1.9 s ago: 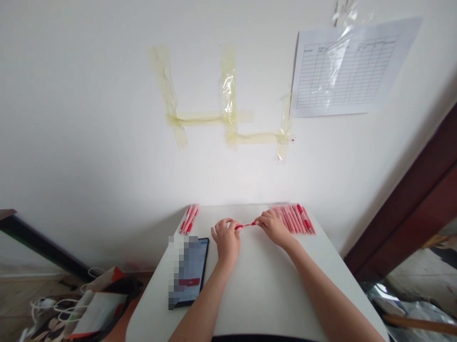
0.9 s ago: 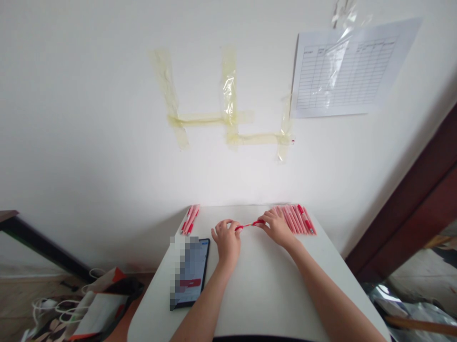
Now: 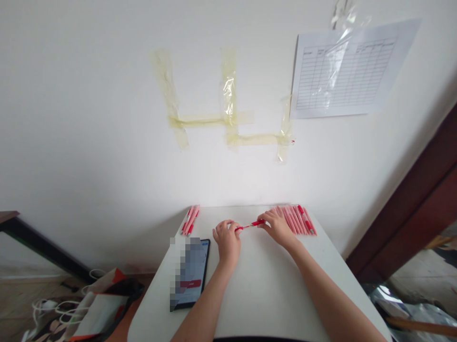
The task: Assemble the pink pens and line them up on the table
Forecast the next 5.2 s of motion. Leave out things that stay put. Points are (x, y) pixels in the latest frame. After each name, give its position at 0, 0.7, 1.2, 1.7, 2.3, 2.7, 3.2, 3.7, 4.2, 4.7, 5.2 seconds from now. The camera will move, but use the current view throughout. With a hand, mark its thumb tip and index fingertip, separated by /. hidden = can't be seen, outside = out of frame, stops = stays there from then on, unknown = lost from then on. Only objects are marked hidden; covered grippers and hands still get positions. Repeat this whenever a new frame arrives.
red and clear pen: (249, 225) (252, 222) (252, 223) (253, 221) (259, 223) (274, 219) (275, 220) (275, 220) (275, 219) (273, 217) (289, 207)
left hand: (238, 231)/(241, 230) (236, 231)/(238, 228) (235, 230)/(240, 231) (236, 230)/(239, 228) (250, 232)/(250, 232) (245, 236)/(244, 228) stops
right hand: (260, 224)/(258, 223) (262, 219)/(261, 219) (264, 218)/(263, 223) (263, 216)/(263, 218) (269, 208)/(265, 209) (282, 202)/(279, 205) (283, 206)/(285, 211) (283, 205)/(284, 210) (283, 202)/(282, 209) (278, 211)/(277, 204) (285, 203)/(286, 204)

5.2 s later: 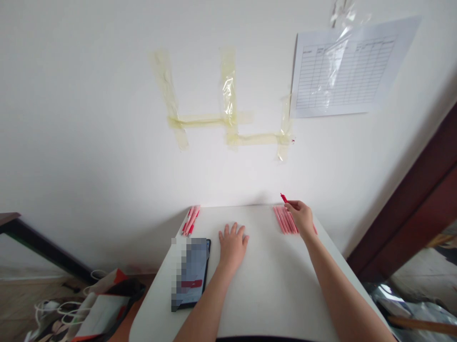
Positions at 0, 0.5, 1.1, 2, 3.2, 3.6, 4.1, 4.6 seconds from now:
red and clear pen: (290, 206) (295, 211) (287, 215) (288, 220) stops
pink pen: hidden hidden hidden hidden (199, 214) (208, 216) (209, 216) (242, 227)
red and clear pen: (193, 223) (193, 223) (193, 223) (193, 223) hidden hidden (209, 215) (206, 224)
red and clear pen: (187, 221) (187, 221) (187, 221) (187, 221) (192, 213) (200, 212) (197, 218) (197, 218)
right hand: (285, 202)/(287, 203) (291, 209)/(295, 213) (287, 213)/(287, 214) (260, 225)/(253, 217) (259, 228)/(253, 223) (258, 228)/(253, 222) (258, 228)/(253, 223) (257, 228)/(250, 217)

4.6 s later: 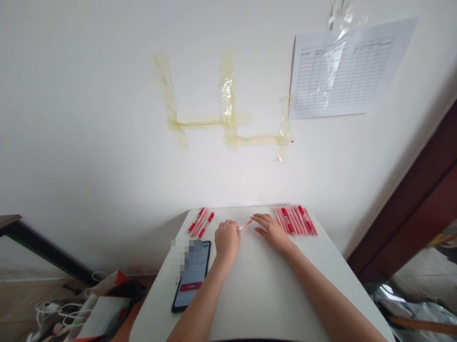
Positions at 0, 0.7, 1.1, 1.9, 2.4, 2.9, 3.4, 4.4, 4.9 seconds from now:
pink pen: (242, 228) (250, 230) (250, 231) (249, 228) (248, 230) stops
left hand: (237, 230)/(238, 230) (242, 235)/(244, 235) (241, 235)/(244, 233) (234, 236)/(243, 232) (235, 235)/(242, 235) (240, 234)/(245, 230) stops
right hand: (257, 229)/(250, 218) (261, 225)/(256, 226) (259, 228)/(256, 228) (260, 223)/(257, 225) (261, 222)/(256, 225) (260, 226)/(257, 228) (260, 225)/(254, 226) stops

